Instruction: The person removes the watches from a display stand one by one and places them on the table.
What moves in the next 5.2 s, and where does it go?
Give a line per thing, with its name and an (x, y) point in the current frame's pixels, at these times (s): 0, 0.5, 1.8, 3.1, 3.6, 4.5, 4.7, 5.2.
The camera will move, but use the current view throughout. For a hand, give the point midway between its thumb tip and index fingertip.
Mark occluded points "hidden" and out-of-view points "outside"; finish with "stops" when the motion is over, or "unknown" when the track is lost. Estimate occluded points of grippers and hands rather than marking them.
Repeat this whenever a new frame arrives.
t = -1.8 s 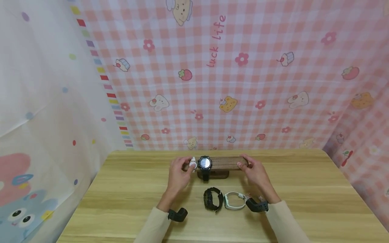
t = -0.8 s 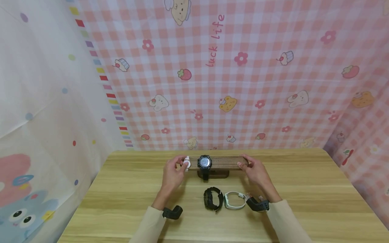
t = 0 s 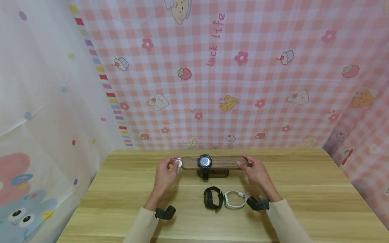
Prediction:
white watch with pale pink strap: (179, 164) (175, 172) (193, 194) (195, 196) (194, 199) (190, 199) stops
left hand: (179, 158) (177, 167) (194, 188) (199, 191) (196, 184) (198, 160) (200, 159) (205, 157)

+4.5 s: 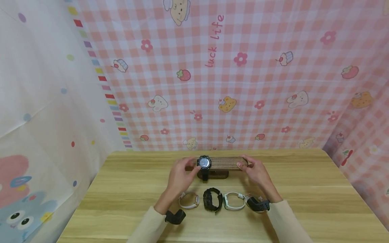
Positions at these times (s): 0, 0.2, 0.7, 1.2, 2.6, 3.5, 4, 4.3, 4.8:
black round-faced sports watch: (204, 163) (204, 163) (204, 163) (204, 163) (197, 163) (189, 163) (184, 163) (181, 163) (177, 165)
left hand: (197, 161) (199, 160) (204, 159) (205, 160) (199, 161) (192, 160) (187, 160) (184, 161) (180, 163)

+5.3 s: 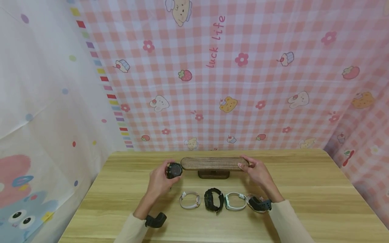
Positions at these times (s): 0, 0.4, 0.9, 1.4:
black round-faced sports watch: (174, 170) (171, 175) (168, 184) (169, 192)
left hand: (178, 167) (176, 171) (172, 180) (173, 188)

